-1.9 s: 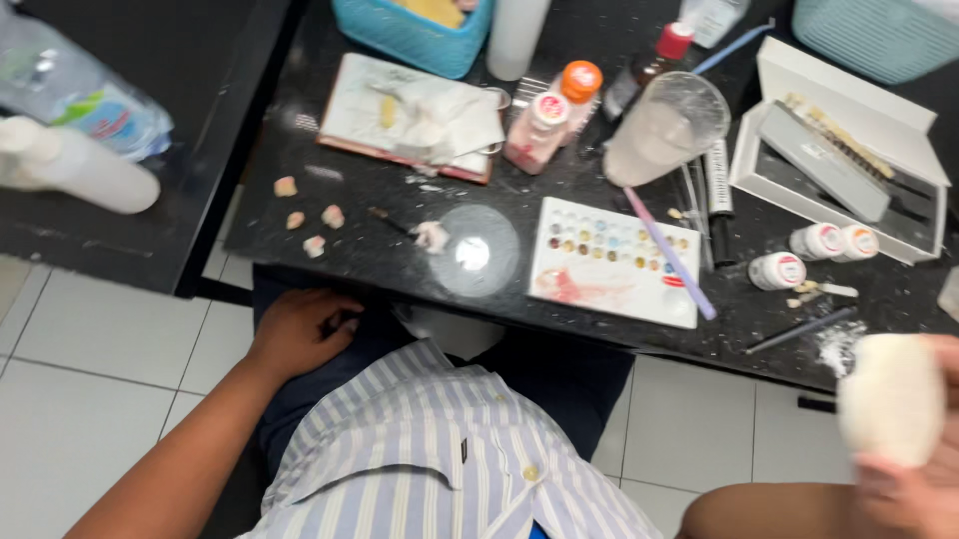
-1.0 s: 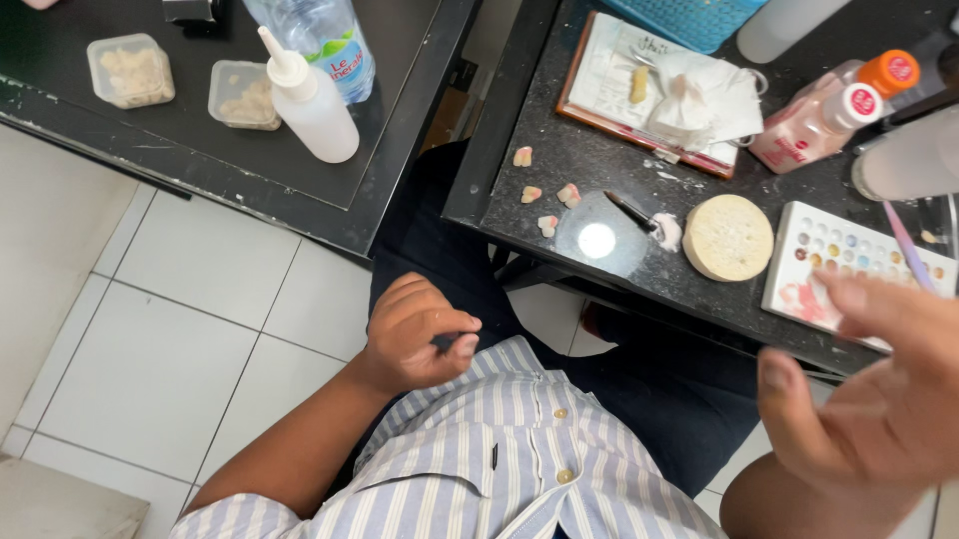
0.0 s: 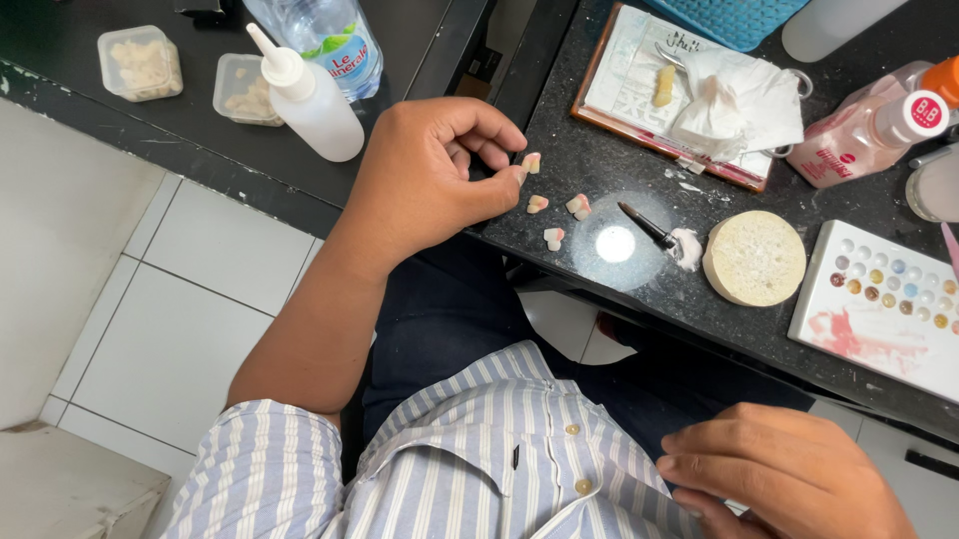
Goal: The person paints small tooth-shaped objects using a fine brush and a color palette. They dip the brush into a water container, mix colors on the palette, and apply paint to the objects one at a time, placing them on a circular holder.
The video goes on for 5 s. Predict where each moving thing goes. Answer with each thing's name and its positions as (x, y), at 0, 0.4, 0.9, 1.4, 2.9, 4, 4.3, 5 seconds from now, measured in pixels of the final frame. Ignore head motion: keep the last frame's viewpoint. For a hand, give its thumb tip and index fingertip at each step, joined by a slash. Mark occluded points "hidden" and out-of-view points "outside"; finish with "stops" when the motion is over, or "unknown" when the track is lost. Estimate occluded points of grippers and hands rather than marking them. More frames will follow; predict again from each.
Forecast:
ivory tooth piece with pink gum: (578, 205) (578, 205) (578, 205) (584, 206) (760, 236) hidden hidden hidden
left hand: (517, 178)/(516, 145) (528, 171)/(517, 149) (485, 204)/(469, 149) (469, 215)/(459, 157) (466, 205)/(462, 161) (464, 208)/(458, 164) (460, 210)/(453, 168) (461, 211)/(454, 171)
right hand: (670, 491)/(671, 459) (702, 439)/(705, 380) (617, 233)/(587, 186) (592, 216)/(570, 180) (777, 249)/(774, 220) (595, 261)/(579, 232) (548, 254)/(544, 216) (557, 251)/(557, 224)

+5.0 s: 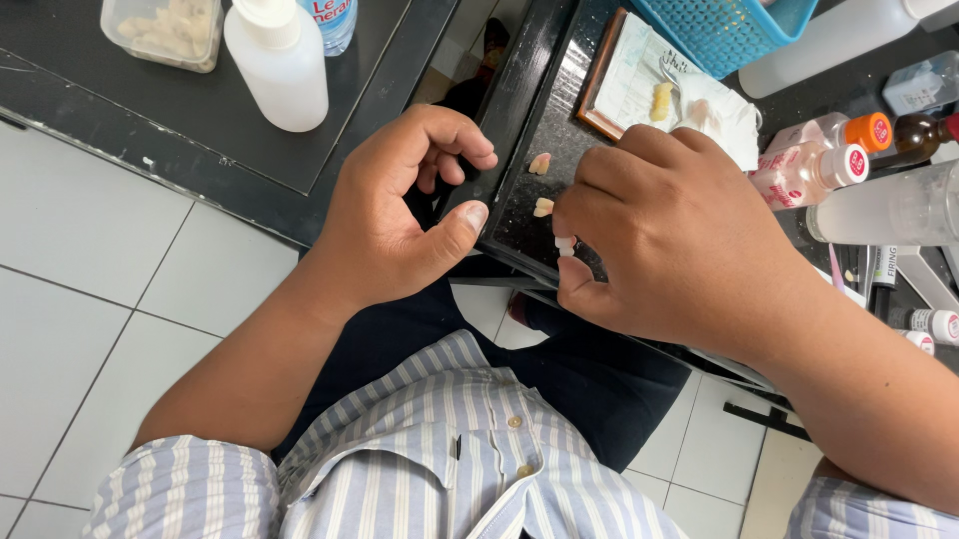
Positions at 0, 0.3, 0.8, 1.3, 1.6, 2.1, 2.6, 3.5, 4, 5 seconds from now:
white tooth piece with pink gum: (565, 244) (729, 275) stops
small yellowish tooth piece with pink gum: (544, 207) (544, 207) (544, 207) (544, 207) (544, 207) (544, 207) (556, 208) (792, 267) (745, 261) (734, 260)
left hand: (479, 213)/(474, 167) (478, 215)/(476, 167) (482, 207)/(480, 159) (480, 197)/(477, 163) (477, 192)/(479, 156) (482, 198)/(479, 156) (485, 195)/(483, 156) (482, 198)/(479, 171) (481, 194)/(477, 165) (550, 208)/(546, 158)
right hand: (574, 260)/(578, 234) (744, 284)/(754, 256) (733, 289)/(745, 262) (746, 273)/(759, 244) (558, 241)/(571, 203) (554, 221)/(570, 190) (556, 219)/(574, 192) (795, 281)/(819, 257) (748, 273)/(770, 255) (786, 429)/(806, 393)

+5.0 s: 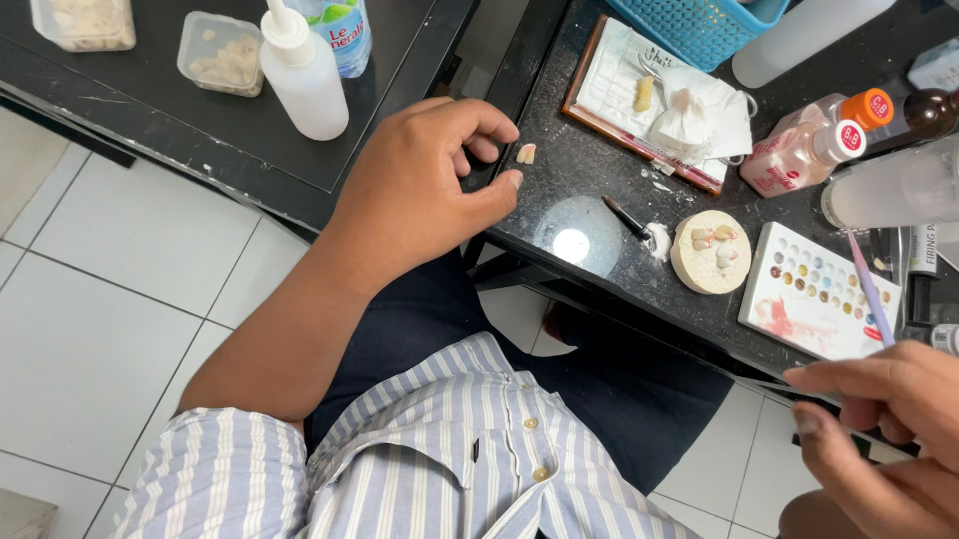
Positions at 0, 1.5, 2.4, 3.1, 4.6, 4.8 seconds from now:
yellowish tooth piece with pink gum: (526, 153) (549, 158) (563, 171) (707, 278) stops
purple mixing spatula with pink tip: (871, 287) (871, 287) (871, 287) (871, 287) (856, 303) (860, 304)
left hand: (518, 183)/(511, 138) (556, 174)/(532, 161) (572, 176)/(551, 169) (720, 287)/(695, 274) (705, 225)/(697, 212) (698, 226)/(687, 206)
right hand: (789, 409)/(809, 371) (762, 483)/(768, 427) (765, 485)/(767, 440) (770, 527)/(770, 480) (892, 388)/(898, 374) (894, 389)/(903, 377)

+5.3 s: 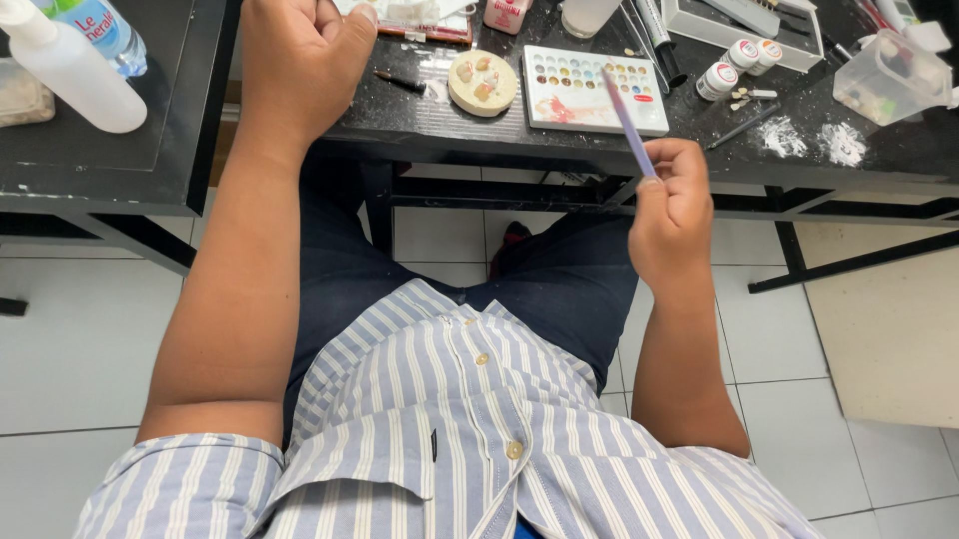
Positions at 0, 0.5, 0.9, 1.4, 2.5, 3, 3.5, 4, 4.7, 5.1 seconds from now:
purple mixing spatula with pink tip: (629, 127) (569, 137) (580, 125) (582, 129) (593, 114) (577, 138) (632, 136) (622, 123) (581, 128) (589, 124)
left hand: outside/(337, 55) outside/(357, 5) outside/(317, 45) outside/(320, 42) (335, 7)/(329, 51) outside outside (362, 15)/outside (356, 34)/(325, 20) (356, 29)/(328, 17)
right hand: (647, 170)/(640, 153) (593, 170)/(589, 147) (606, 161)/(601, 134) (606, 160)/(602, 137) (623, 149)/(615, 134) (604, 193)/(598, 165) (653, 162)/(655, 144) (638, 159)/(638, 142) (612, 161)/(609, 144) (614, 154)/(612, 137)

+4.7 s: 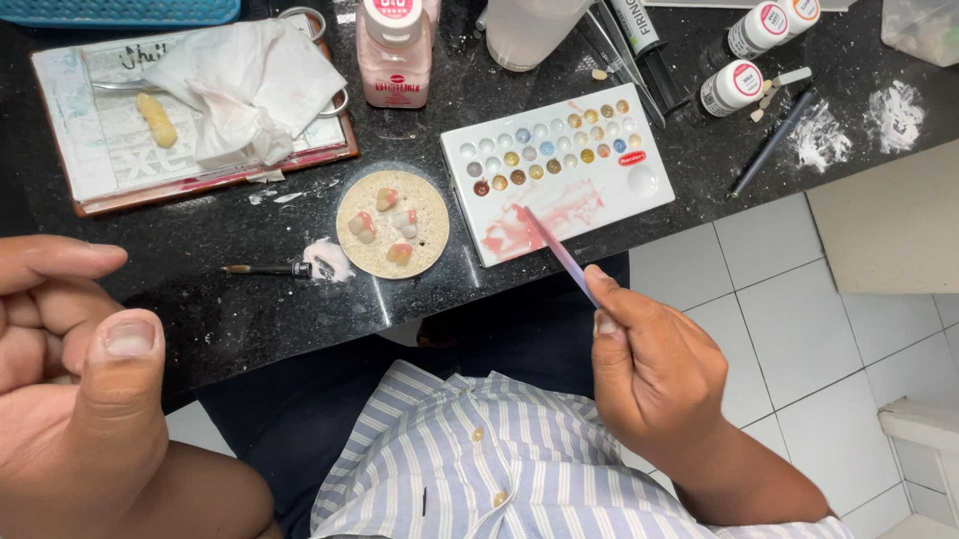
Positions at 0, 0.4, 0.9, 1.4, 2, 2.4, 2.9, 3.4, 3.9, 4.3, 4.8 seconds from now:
purple mixing spatula with pink tip: (562, 256) (572, 251) (621, 227) (546, 250) (623, 238) (592, 253) (667, 226) (583, 248) (598, 236) (612, 262) (578, 217)
left hand: (158, 307)/(98, 266) (152, 305)/(97, 268) (154, 297)/(93, 263) (153, 300)/(84, 258) (155, 306)/(90, 271) (149, 306)/(83, 263) (148, 316)/(86, 264) (153, 312)/(84, 260) (147, 315)/(86, 261) (144, 318)/(91, 268) (134, 311)/(79, 259)
right hand: (615, 304)/(608, 278) (619, 297)/(611, 268) (659, 279)/(650, 250) (602, 300)/(592, 271) (657, 290)/(648, 265) (641, 302)/(632, 272) (698, 258)/(686, 229) (625, 310)/(612, 279) (645, 276)/(631, 250) (662, 308)/(646, 290) (614, 288)/(606, 262)

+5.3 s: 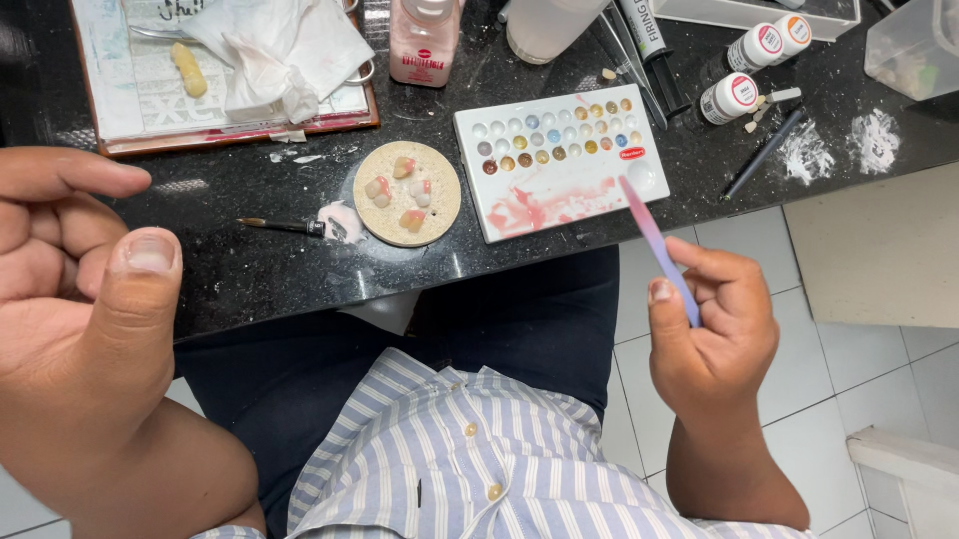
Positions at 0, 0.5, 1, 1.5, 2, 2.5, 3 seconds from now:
purple mixing spatula with pink tip: (658, 250) (662, 221) (628, 229) (607, 233) (592, 244) (657, 222) (592, 239)
left hand: (164, 234)/(118, 190) (164, 247)/(117, 222) (169, 250)/(121, 208) (177, 245)/(120, 201) (170, 245)/(117, 205) (163, 251)/(111, 198) (164, 245)/(112, 192)
right hand: (665, 280)/(682, 248) (696, 264)/(683, 215) (673, 271)/(657, 226) (654, 278)/(636, 233) (638, 289)/(618, 244) (690, 269)/(675, 222) (637, 285)/(614, 241)

